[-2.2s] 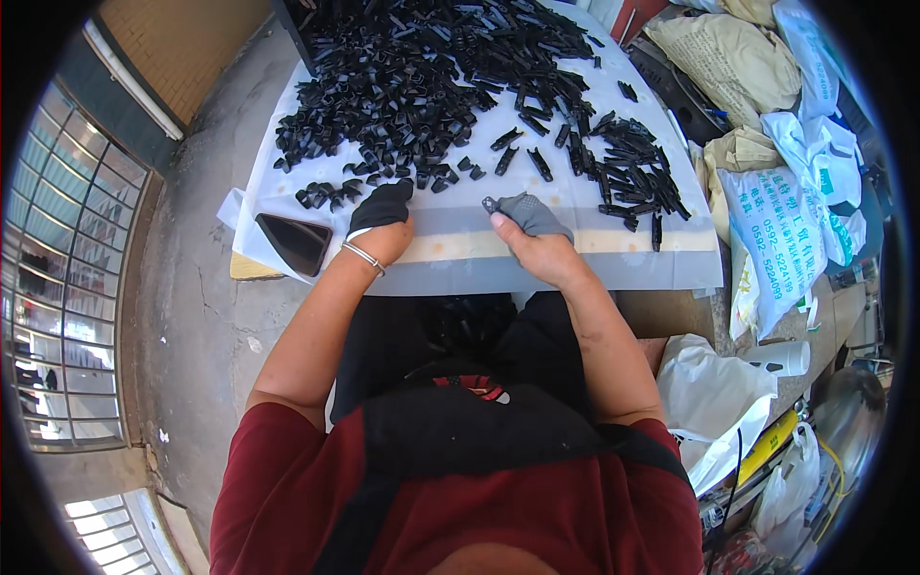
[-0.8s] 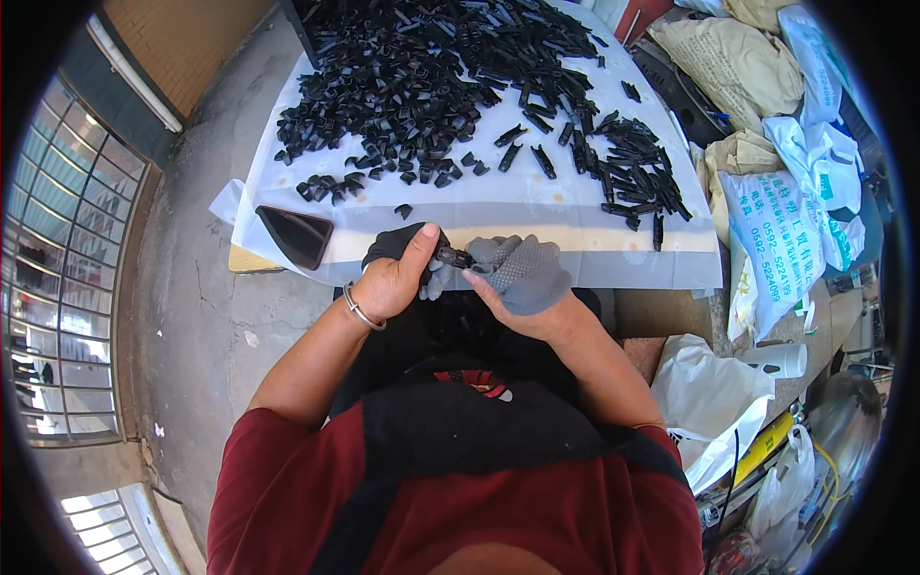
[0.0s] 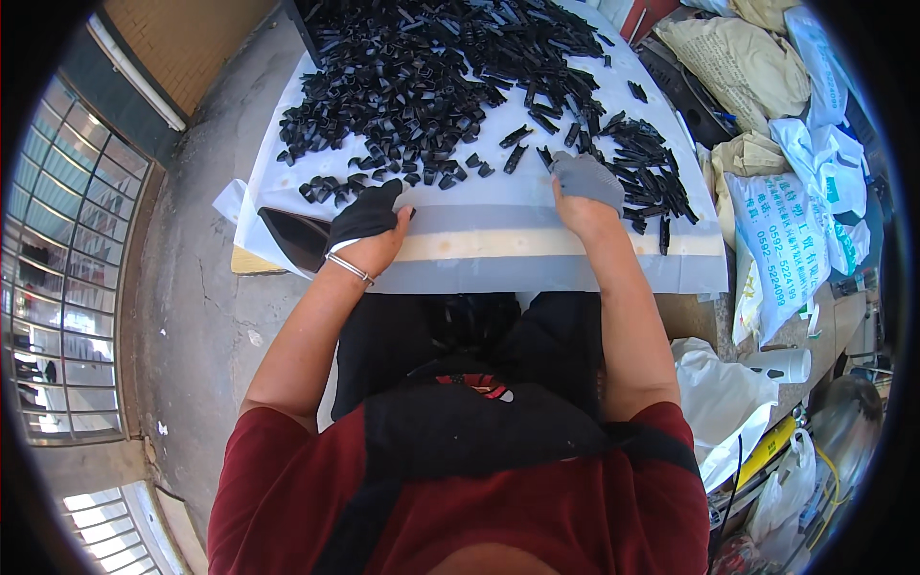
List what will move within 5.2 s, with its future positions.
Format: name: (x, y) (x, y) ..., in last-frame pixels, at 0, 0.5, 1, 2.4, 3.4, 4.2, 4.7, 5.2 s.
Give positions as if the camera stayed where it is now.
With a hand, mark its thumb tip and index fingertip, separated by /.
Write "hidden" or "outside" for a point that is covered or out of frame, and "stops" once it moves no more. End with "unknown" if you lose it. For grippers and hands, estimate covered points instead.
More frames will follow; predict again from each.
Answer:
long black plastic clip: (546, 158) (536, 201) (473, 236) (464, 268) (464, 280) hidden hidden hidden
long black plastic clip: (515, 158) (515, 158) (515, 158) (515, 158) (515, 158) (502, 173) (481, 240) (471, 248)
small black plastic cap: (408, 211) hidden hidden (452, 260) hidden hidden hidden hidden
left hand: (408, 208)/(396, 192) (396, 223)/(406, 208) (431, 227)/(431, 230) (445, 238)/(442, 259) (452, 257)/(443, 273) (442, 202)/(439, 190) (458, 253)/(454, 237) (438, 222)/(448, 247)
right hand: (557, 172)/(560, 163) (551, 190)/(546, 179) (478, 247)/(477, 231) (470, 284)/(477, 269) (454, 296)/(457, 271) (525, 178)/(520, 165) (473, 254)/(479, 236) (482, 263)/(486, 246)

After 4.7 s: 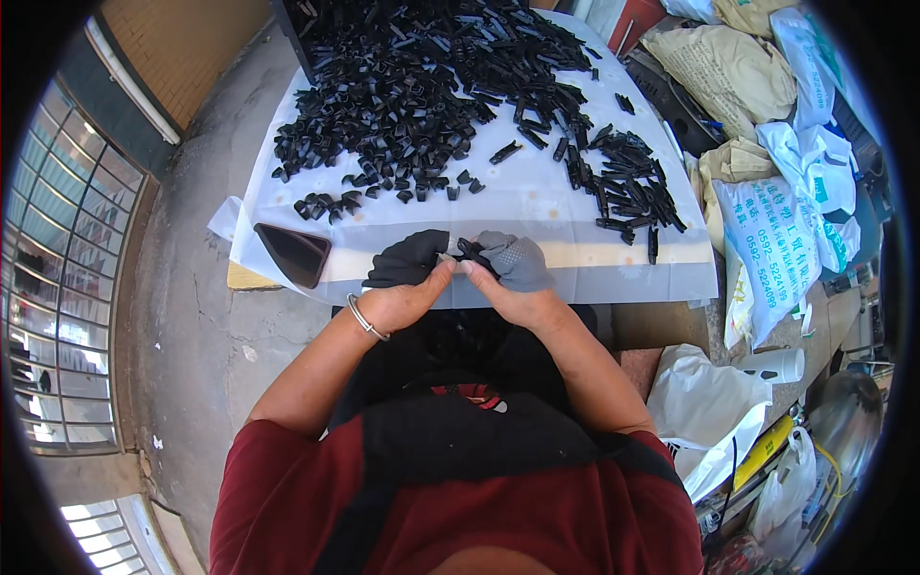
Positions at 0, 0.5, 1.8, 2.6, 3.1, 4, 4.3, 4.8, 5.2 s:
long black plastic clip: (473, 254) (464, 263) (461, 283) (464, 273) hidden hidden hidden hidden hidden
bunch of long black plastic clips: hidden hidden hidden hidden (545, 117) (545, 117) (553, 117) (503, 180) (499, 193)
left hand: (451, 267)/(447, 252) (430, 237)/(440, 261) (436, 264)/(445, 280) (440, 252)/(442, 270) (446, 222)/(432, 213) (443, 211)/(448, 202) (446, 224)/(449, 218) (448, 216)/(452, 207) (435, 251)/(425, 217)
right hand: (466, 269)/(471, 251) (475, 277)/(478, 261) (464, 304)/(465, 284) (466, 289)/(473, 277) (515, 233)/(514, 220) (557, 138)/(563, 131) (574, 93)/(581, 95) (507, 155)/(512, 151) (523, 167)/(525, 154)

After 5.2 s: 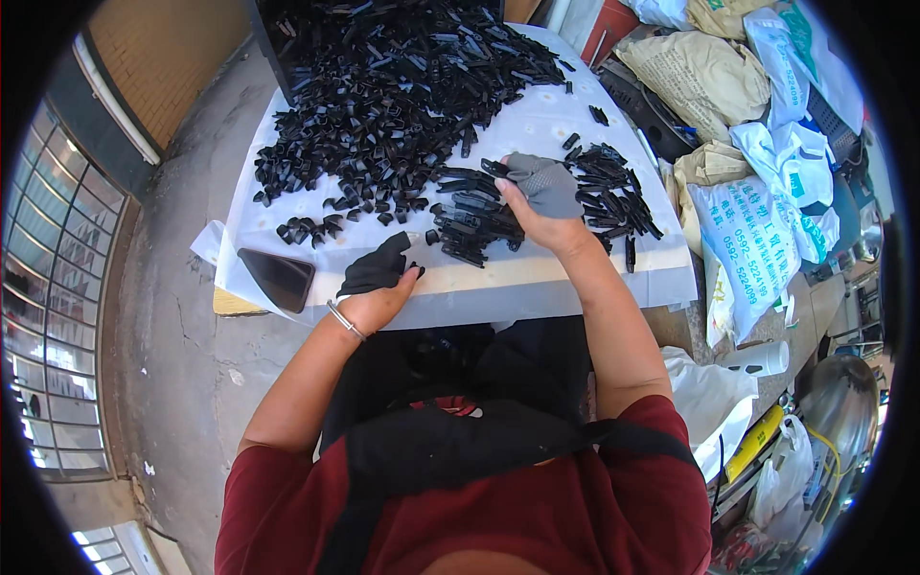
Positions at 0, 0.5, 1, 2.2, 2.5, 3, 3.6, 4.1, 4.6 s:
long black plastic clip: (496, 168) (438, 318) (437, 327) hidden hidden hidden hidden hidden hidden
bunch of small black plastic caps: hidden hidden (371, 206) (402, 225) (384, 237) stops
long black plastic clip: hidden hidden hidden hidden hidden (446, 268) (443, 310) (433, 314) (431, 332)
left hand: (415, 272)/(405, 240) (418, 317)/(427, 305) (409, 306)/(420, 324) (383, 215)/(388, 206) (361, 203)/(360, 187) (375, 245)/(376, 225) (427, 317)/(436, 299) (409, 304)/(421, 325) (418, 315)/(425, 319)
right hand: (499, 187)/(500, 173) (435, 338)/(433, 311) (453, 342)/(453, 320) (473, 257)/(477, 237) (484, 253)/(484, 235) (450, 289)/(453, 261) (443, 314)/(443, 296) (431, 337)/(433, 313) (441, 353)/(448, 332)

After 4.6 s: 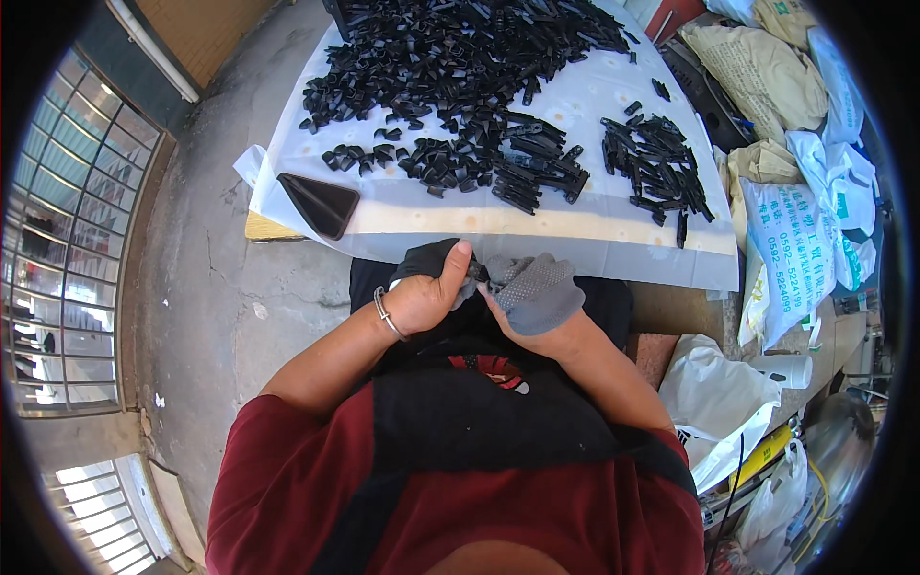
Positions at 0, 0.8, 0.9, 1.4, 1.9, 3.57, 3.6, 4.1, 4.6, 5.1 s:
long black plastic clip: (513, 200) (502, 203) (499, 210) (477, 250) (484, 258) hidden hidden hidden hidden hidden
small black plastic cap: hidden (442, 203) (452, 222) (466, 245) (473, 255) hidden hidden hidden hidden hidden
long black plastic clip: hidden hidden hidden (518, 185) (518, 185) (475, 261) (476, 267) (487, 255) (478, 269) (474, 265)
left hand: (470, 250)/(474, 258) (436, 198)/(429, 190) (445, 217)/(432, 215) (465, 243)/(474, 242) (462, 229)/(469, 246) (465, 263)/(471, 215) (468, 271)/(479, 219) (456, 241)/(459, 256) (466, 246)/(469, 252) (468, 223)/(449, 221)
right hand: (486, 296)/(496, 275) (519, 216)/(521, 198) (513, 230)/(513, 208) (472, 272)/(480, 248) (494, 277)/(500, 251) (489, 266)/(490, 243) (480, 279)/(480, 256) (487, 272)/(492, 257) (484, 288)/(489, 268) (495, 262)/(499, 241)

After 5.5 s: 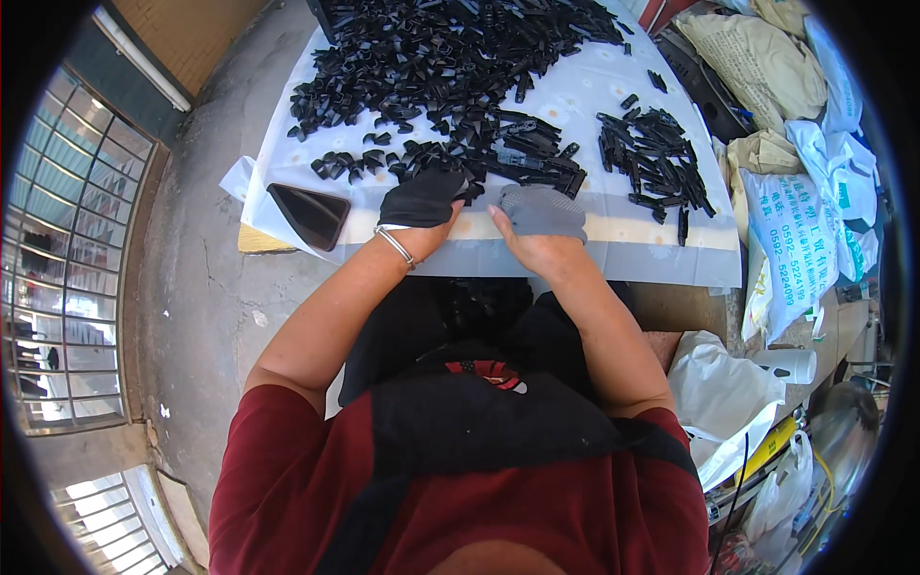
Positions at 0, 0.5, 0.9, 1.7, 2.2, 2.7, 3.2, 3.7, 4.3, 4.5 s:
long black plastic clip: (496, 220) (478, 266) (465, 266) (474, 279) hidden hidden hidden hidden hidden hidden
long black plastic clip: hidden hidden hidden hidden hidden (487, 175) (480, 257) (477, 265) hidden hidden
long black plastic clip: hidden hidden hidden hidden hidden hidden (543, 182) (543, 182) (532, 183) (523, 195)
left hand: (456, 200)/(457, 180) (465, 276)/(460, 261) (455, 258)/(467, 265) (472, 257)/(467, 267) (471, 190)/(467, 183) (458, 213)/(450, 199) (471, 239)/(476, 250) (462, 239)/(468, 252) (458, 188)/(451, 178) (464, 197)/(468, 183)
right hand: (497, 209)/(509, 199) (491, 277)/(484, 253) (463, 286)/(465, 263) (477, 289)/(489, 272) (503, 178)/(504, 168) (502, 194)/(503, 176) (474, 270)/(482, 250) (493, 287)/(495, 261) (530, 193)/(541, 190) (523, 203)/(533, 197)

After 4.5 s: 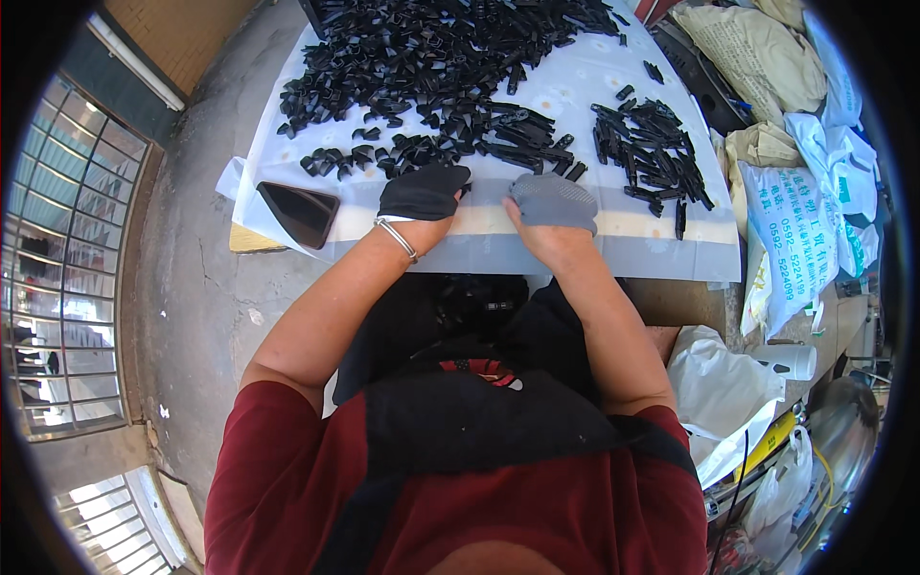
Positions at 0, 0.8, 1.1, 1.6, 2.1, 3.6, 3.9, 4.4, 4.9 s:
long black plastic clip: (515, 189) (470, 251) (471, 245) (472, 266) hidden hidden hidden hidden hidden
long black plastic clip: (575, 172) (575, 172) (575, 172) (575, 172) (564, 187) (472, 281) (468, 253) (469, 283) hidden
left hand: (456, 191)/(460, 176) (443, 265)/(469, 240) (437, 230)/(447, 242) (464, 240)/(468, 250) (454, 190)/(466, 178) (468, 275)/(477, 266) (447, 229)/(459, 247) (468, 250)/(471, 255) (447, 173)/(447, 162)
right hand: (516, 197)/(527, 190) (470, 259)/(480, 242) (477, 264)/(481, 241) (472, 279)/(473, 255) (583, 187)/(575, 167) (468, 294)/(467, 266) (486, 266)/(485, 241) (471, 288)/(478, 263) (516, 176)/(525, 165)

